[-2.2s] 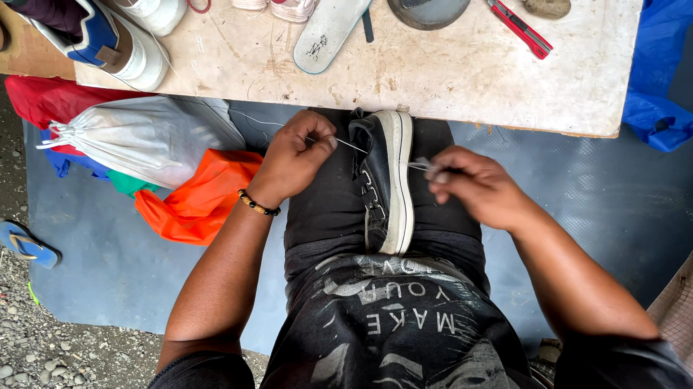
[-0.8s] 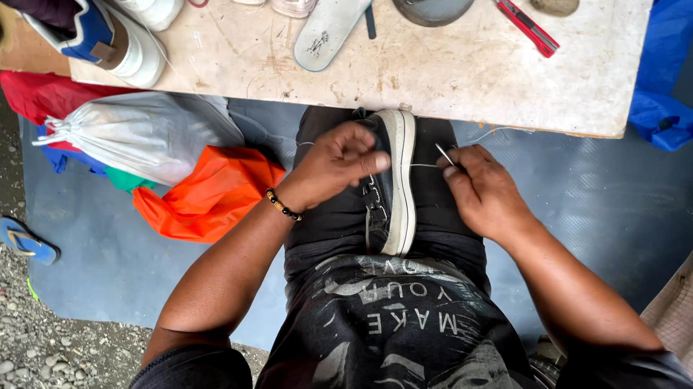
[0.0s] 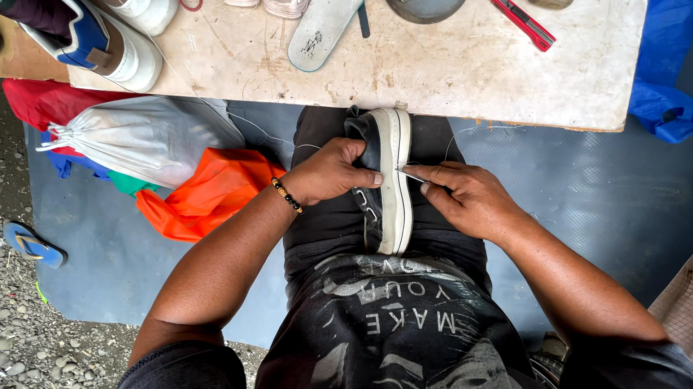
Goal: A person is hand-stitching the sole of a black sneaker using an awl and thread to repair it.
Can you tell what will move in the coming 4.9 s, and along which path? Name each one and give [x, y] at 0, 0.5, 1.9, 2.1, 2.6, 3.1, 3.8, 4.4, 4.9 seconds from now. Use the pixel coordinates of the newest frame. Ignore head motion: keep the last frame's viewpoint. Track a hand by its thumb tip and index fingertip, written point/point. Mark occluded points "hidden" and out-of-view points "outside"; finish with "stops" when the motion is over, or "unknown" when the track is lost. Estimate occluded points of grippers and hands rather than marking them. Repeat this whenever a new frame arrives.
stitching awl: [420, 180] [411, 173] [411, 170] [412, 171] [410, 169] [410, 172] [437, 164] [416, 166] [425, 175]
white stitching thread: [305, 146] [305, 146] [352, 155] [345, 163] [344, 147] [359, 158] [418, 168] [332, 133] [337, 132]
left hand: [381, 180]/[375, 172] [381, 179]/[375, 172] [349, 156]/[351, 147] [344, 171]/[348, 162] [311, 134]/[321, 139] [355, 163]/[376, 154] [359, 156]/[364, 151] [294, 112]/[294, 112] [300, 108]/[301, 123]
right hand: [424, 182]/[403, 167] [425, 180]/[408, 172] [412, 172]/[406, 164] [415, 173]/[408, 164] [414, 170]/[410, 168] [406, 177]/[412, 170] [445, 173]/[447, 195] [425, 171]/[417, 163] [432, 180]/[421, 170]

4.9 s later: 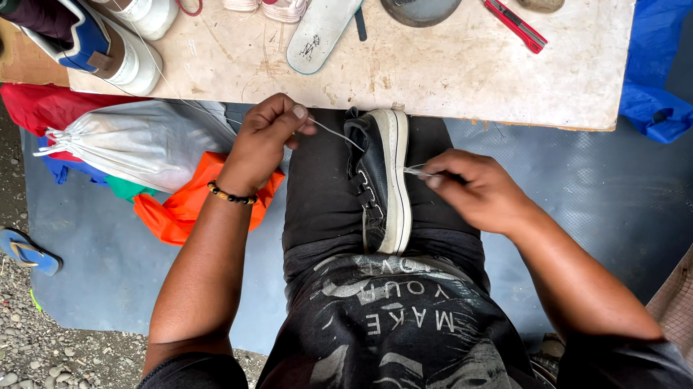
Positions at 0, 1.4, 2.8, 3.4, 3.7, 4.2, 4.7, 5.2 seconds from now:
stitching awl: [424, 175] [418, 173] [416, 185] [416, 181] [405, 178] [399, 176] [408, 175] [407, 175]
white stitching thread: [338, 134] [345, 140] [310, 139] [310, 139] [310, 139] [310, 139] [342, 169] [345, 158]
left hand: [302, 111]/[302, 125] [331, 130]/[302, 139] [385, 183]/[378, 174] [383, 182]/[380, 172] [386, 183]/[384, 176] [380, 181]/[373, 176] [333, 180]/[331, 168] [314, 141]/[322, 145]
right hand: [432, 181]/[421, 171] [388, 190]/[417, 189] [418, 191]/[397, 171] [426, 187]/[401, 170] [424, 184]/[401, 174] [407, 182]/[408, 182] [414, 176]/[402, 171] [411, 178]/[405, 172]

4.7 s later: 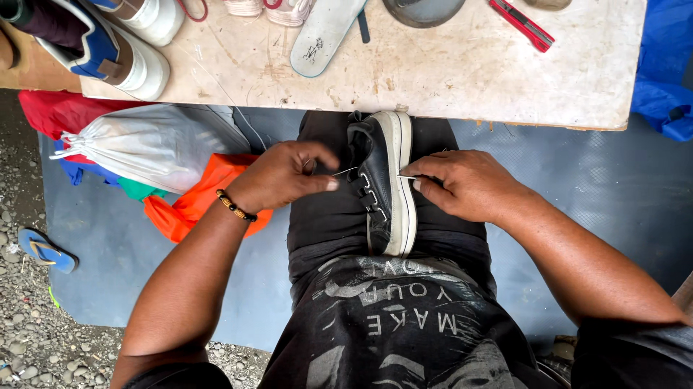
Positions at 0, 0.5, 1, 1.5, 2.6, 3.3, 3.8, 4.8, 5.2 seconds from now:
stitching awl: [410, 177] [409, 177] [409, 179] [434, 165] [414, 173] [424, 190] [415, 176] [424, 177] [421, 181]
white stitching thread: [344, 171] [346, 160] [359, 164] [420, 164] [341, 161] [340, 157] [344, 156] [351, 158] [354, 152]
left hand: [336, 182]/[333, 170] [314, 144]/[322, 148] [370, 175]/[391, 161] [360, 167]/[379, 159] [337, 165]/[343, 151] [317, 148]/[316, 153] [322, 144]/[330, 153] [357, 163]/[347, 153] [342, 145]/[321, 150]
right hand: [416, 178]/[404, 173] [413, 180]/[407, 173] [406, 183]/[413, 178] [412, 183]/[451, 180] [427, 176]/[418, 171] [430, 194]/[420, 186] [428, 178]/[425, 175] [404, 198]/[423, 173] [399, 196]/[413, 187]

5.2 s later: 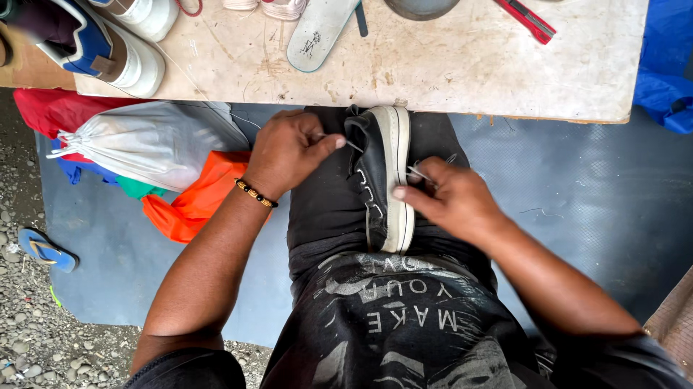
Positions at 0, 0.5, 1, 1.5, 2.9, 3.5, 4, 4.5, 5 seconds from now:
white stitching thread: [353, 146] [304, 141] [304, 141] [304, 141] [333, 163] [341, 158] [361, 158] [362, 164] [420, 184]
left hand: [341, 139]/[320, 145] [398, 185]/[385, 174] [398, 183]/[387, 174] [395, 183]/[386, 174] [308, 173]/[308, 169] [324, 156]/[323, 150] [369, 160]/[385, 154] [355, 166]/[376, 161] [359, 156]/[370, 152]
right hand: [399, 191]/[413, 181] [423, 200]/[409, 172] [425, 193]/[404, 174] [432, 187]/[407, 175] [422, 182]/[416, 174] [419, 182]/[414, 175] [412, 181]/[414, 174] [409, 182]/[427, 179] [437, 191]/[435, 212]

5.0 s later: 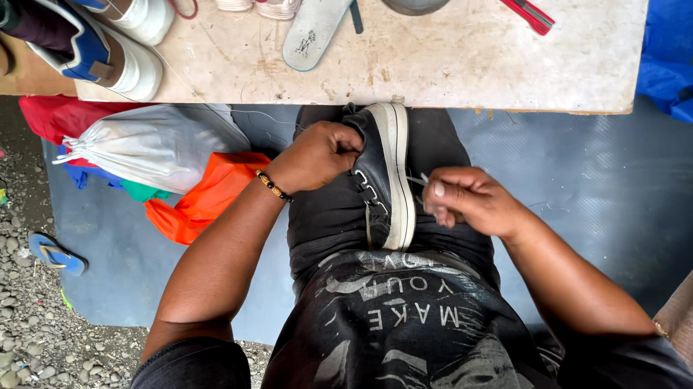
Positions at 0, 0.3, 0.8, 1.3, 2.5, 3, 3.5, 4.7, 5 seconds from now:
stitching awl: [424, 180] [411, 167] [420, 178] [419, 177] [411, 171] [420, 178] [416, 163] [468, 149] [417, 188]
white stitching thread: [416, 180] [333, 138] [338, 137] [338, 136] [326, 133] [330, 140] [339, 146] [427, 151] [295, 138]
left hand: [355, 155]/[366, 150] [302, 123]/[305, 120] [308, 117]/[310, 121] [311, 115]/[313, 125] [287, 106]/[289, 114] [294, 113]/[292, 130] [341, 157]/[346, 146] [374, 172]/[372, 164] [380, 178]/[363, 170]
right hand: [433, 187]/[431, 208] [421, 174]/[411, 162] [431, 178]/[422, 173] [424, 184]/[414, 172] [425, 174]/[415, 168] [425, 184]/[416, 177] [413, 176]/[411, 151] [463, 167]/[446, 159] [421, 197]/[403, 173]

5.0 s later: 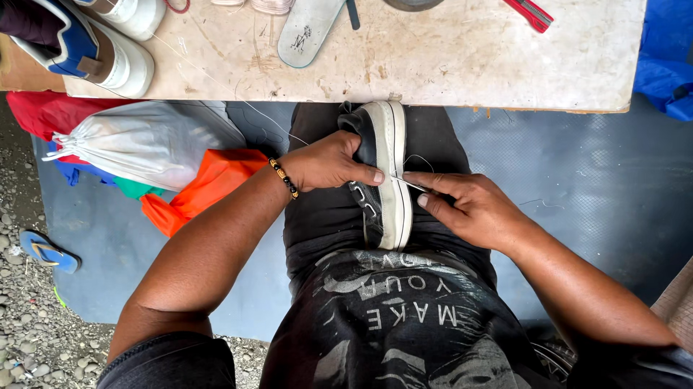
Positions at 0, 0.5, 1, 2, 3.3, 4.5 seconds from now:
stitching awl: [417, 187] [417, 186] [407, 180] [408, 179] [429, 175] [421, 180]
white stitching thread: [290, 134] [290, 134] [290, 134] [338, 159] [418, 162] [343, 149]
left hand: [379, 177]/[362, 168] [392, 178]/[375, 171] [390, 180]/[374, 173] [320, 163]/[319, 161] [351, 164]/[369, 161] [333, 156]/[336, 139]
right hand: [421, 196]/[403, 172] [422, 192]/[401, 175] [425, 192]/[407, 181] [412, 179]/[405, 176] [412, 181]/[447, 177] [432, 180]/[426, 177]

